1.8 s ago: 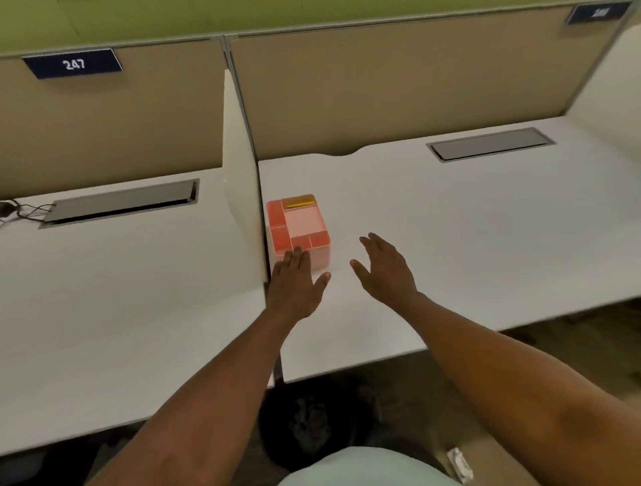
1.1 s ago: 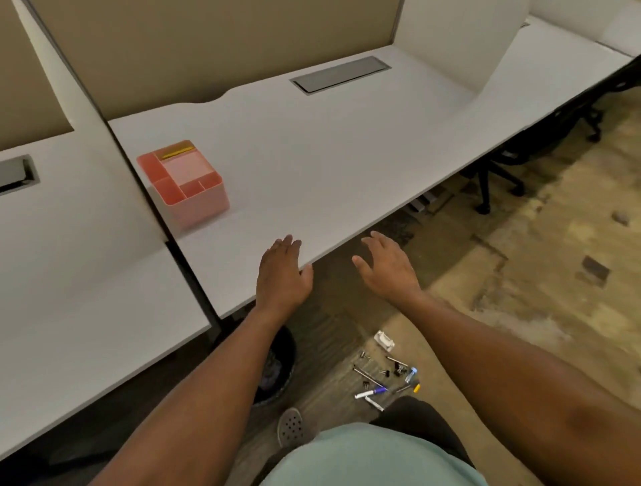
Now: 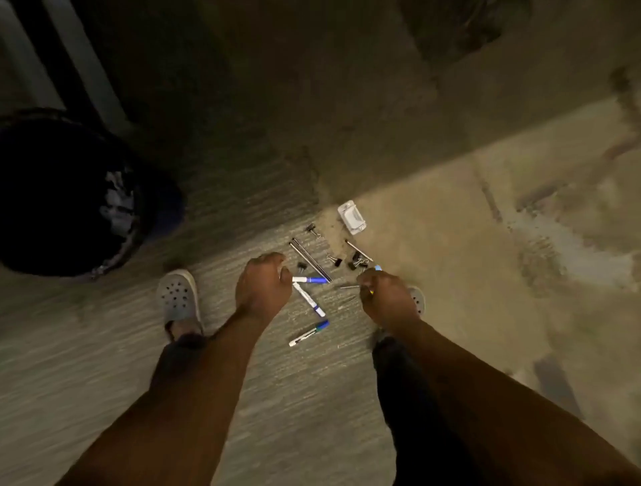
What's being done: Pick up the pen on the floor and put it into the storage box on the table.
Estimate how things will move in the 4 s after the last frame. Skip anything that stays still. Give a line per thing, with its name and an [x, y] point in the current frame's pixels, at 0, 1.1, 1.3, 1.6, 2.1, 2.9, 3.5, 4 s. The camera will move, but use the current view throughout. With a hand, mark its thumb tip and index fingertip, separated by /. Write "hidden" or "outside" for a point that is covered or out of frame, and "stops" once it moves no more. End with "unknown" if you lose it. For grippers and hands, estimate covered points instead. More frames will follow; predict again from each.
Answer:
pair of long striped pencils: [309, 261] [315, 250] [314, 251] [319, 238] [342, 251] [298, 246] [217, 283] hidden
short striped pencil: [359, 251] [359, 251] [358, 251] [356, 251] [341, 271] [300, 277] [225, 289] hidden
dark gray pen: [349, 288] [349, 288] [349, 288] [349, 288] [349, 288] [362, 282] [338, 289] hidden
left hand: [286, 271]/[284, 258] [297, 251]/[302, 244] [299, 259]/[303, 253] [320, 251]/[315, 253] [346, 261]/[341, 273] [304, 254]/[305, 262] [247, 294]/[260, 280] unknown
right hand: [366, 287]/[360, 284] [374, 262]/[375, 265] [368, 257]/[369, 255] [366, 254]/[367, 251] [351, 268]/[354, 260] [353, 281]/[354, 284] [331, 284]/[324, 275] unknown

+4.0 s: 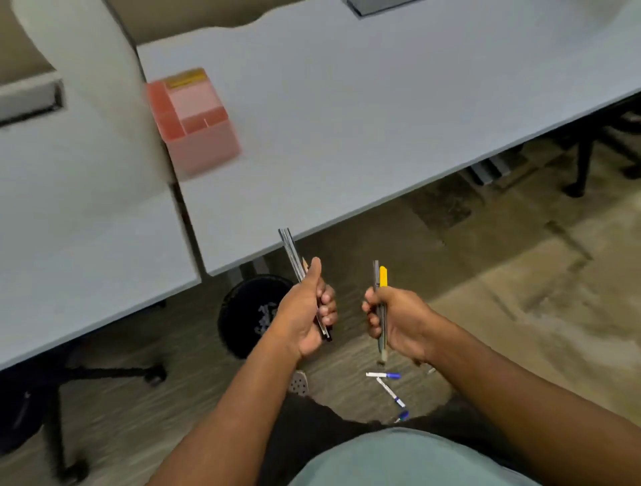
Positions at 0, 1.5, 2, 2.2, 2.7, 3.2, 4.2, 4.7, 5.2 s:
pair of long striped pencils: [303, 282] [180, 68] [154, 86] [190, 103] [182, 95] [170, 88] [175, 113] stops
dark gray pen: [379, 301] [213, 73] [214, 86] [213, 101] [205, 114] stops
yellow-capped pen: [384, 301] [219, 68] [220, 83] [222, 97] [221, 100] stops
left hand: [320, 259]/[320, 293] [191, 72]/[194, 68] [170, 86]/[168, 89] [193, 108]/[188, 113] [186, 105]/[169, 107] [183, 94]/[168, 97] [179, 106]/[145, 107] [205, 154]/[189, 152] [249, 193]/[226, 162]
right hand: [368, 301]/[367, 298] [212, 89]/[223, 91] [215, 100]/[224, 100] [218, 107]/[225, 108] [215, 110]/[225, 100] [224, 109]/[234, 103] [233, 120]/[240, 108] [251, 150]/[261, 136] [291, 213]/[312, 169]

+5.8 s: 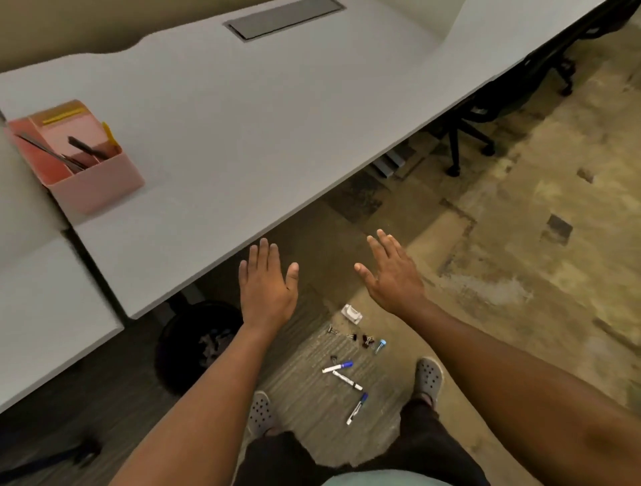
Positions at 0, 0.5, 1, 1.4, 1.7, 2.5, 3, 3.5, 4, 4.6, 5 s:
pair of blue-capped white markers: [342, 374] [342, 374] [342, 374] [347, 378] [348, 379] [311, 337] [198, 329] [88, 245] outside [24, 160] [53, 163]
blue-capped marker with green band: [357, 409] [357, 409] [357, 409] [357, 409] [361, 410] [346, 332] [272, 306] [153, 193] [24, 78] [38, 147] hidden
left hand: [293, 263]/[271, 242] [343, 317]/[329, 307] [337, 365]/[334, 360] [343, 381]/[345, 369] [343, 383]/[344, 378] [314, 320]/[322, 325] [204, 303]/[214, 297] [85, 235]/[95, 226] outside [28, 146]/[31, 152] [24, 156]/[13, 150]
right hand: [358, 263]/[372, 236] [392, 302]/[393, 292] [380, 364]/[383, 368] [353, 406]/[357, 420] [359, 406]/[365, 414] [336, 320]/[332, 330] [260, 286]/[249, 291] [145, 178]/[152, 175] [20, 73]/[23, 53] [44, 146]/[27, 139] [56, 139]/[38, 122]

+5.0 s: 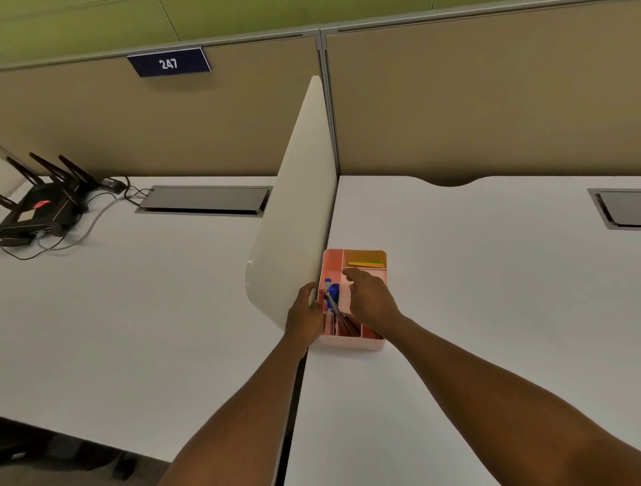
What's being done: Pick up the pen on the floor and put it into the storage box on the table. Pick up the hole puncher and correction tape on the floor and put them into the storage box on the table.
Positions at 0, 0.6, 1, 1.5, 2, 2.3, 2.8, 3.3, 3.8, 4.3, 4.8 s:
white hole puncher: outside outside outside outside outside outside outside outside outside outside [353, 404]
small clear tube with light blue cap: outside outside outside outside outside outside outside outside outside outside [380, 417]
left hand: [316, 297]/[315, 281] [323, 373]/[310, 333] outside/[344, 468] outside outside outside outside outside outside outside [347, 404]/[341, 370]
right hand: [346, 296]/[344, 270] [342, 394]/[361, 353] outside outside outside outside outside outside outside outside [355, 405]/[370, 436]

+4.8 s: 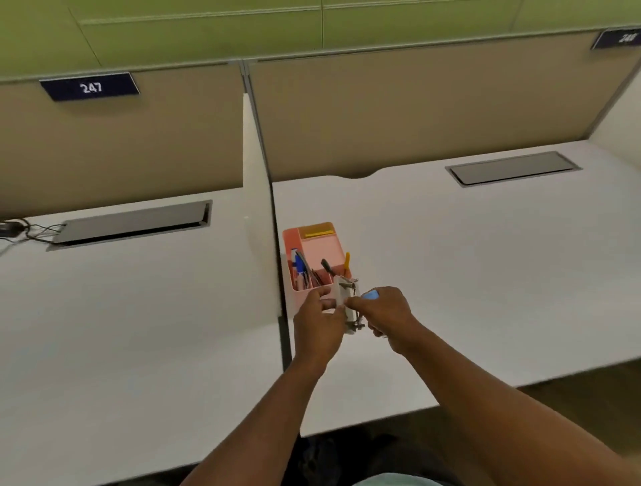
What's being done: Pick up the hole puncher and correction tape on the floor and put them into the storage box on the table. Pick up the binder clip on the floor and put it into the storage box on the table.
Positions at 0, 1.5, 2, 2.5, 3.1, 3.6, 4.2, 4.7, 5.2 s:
white hole puncher: [348, 304] [330, 251] stops
small clear tube with light blue cap: [371, 297] [318, 209] [294, 228] hidden hidden hidden hidden hidden hidden
left hand: [344, 301]/[332, 284] [314, 276]/[296, 263] [310, 286]/[289, 268] [310, 289]/[291, 269] [352, 340]/[328, 310] [476, 446]/[444, 383] outside outside outside
right hand: [349, 303]/[367, 313] [319, 216]/[320, 216] [292, 226]/[296, 222] [306, 222]/[308, 227] [385, 317]/[392, 305] [517, 441]/[533, 401] outside outside outside

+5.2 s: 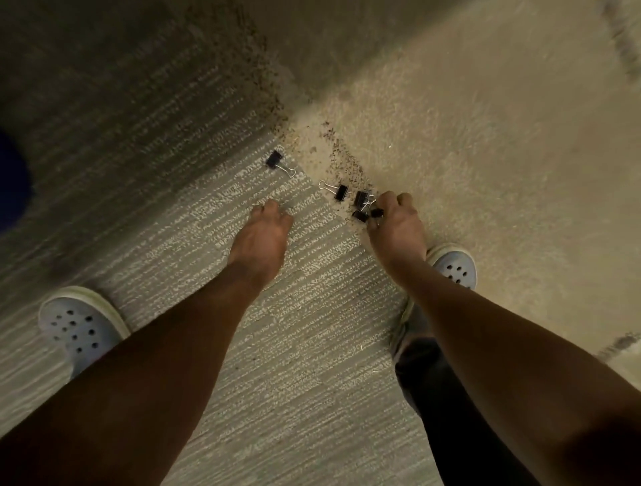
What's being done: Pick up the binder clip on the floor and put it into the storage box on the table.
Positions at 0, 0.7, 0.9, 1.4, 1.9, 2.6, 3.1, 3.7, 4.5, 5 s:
black binder clip: [276, 228] [289, 220] hidden hidden hidden hidden hidden hidden hidden hidden
black binder clip: [275, 160] [275, 160] [275, 160] [281, 170] [269, 175] hidden hidden hidden hidden hidden
bunch of black binder clips: [367, 207] [366, 200] [365, 204] [360, 211] [362, 208] [373, 217] [318, 222] hidden hidden hidden
left hand: [277, 237]/[288, 214] [295, 176]/[295, 204] [284, 163]/[277, 165] [293, 171]/[275, 153] [282, 170]/[290, 150] [341, 203]/[344, 182] [363, 209]/[332, 199] unknown
right hand: [374, 218]/[383, 199] [353, 223]/[355, 217] [368, 216]/[385, 207] [356, 206]/[356, 201] [364, 195]/[372, 194] [374, 211]/[379, 204] [330, 200]/[299, 177] unknown

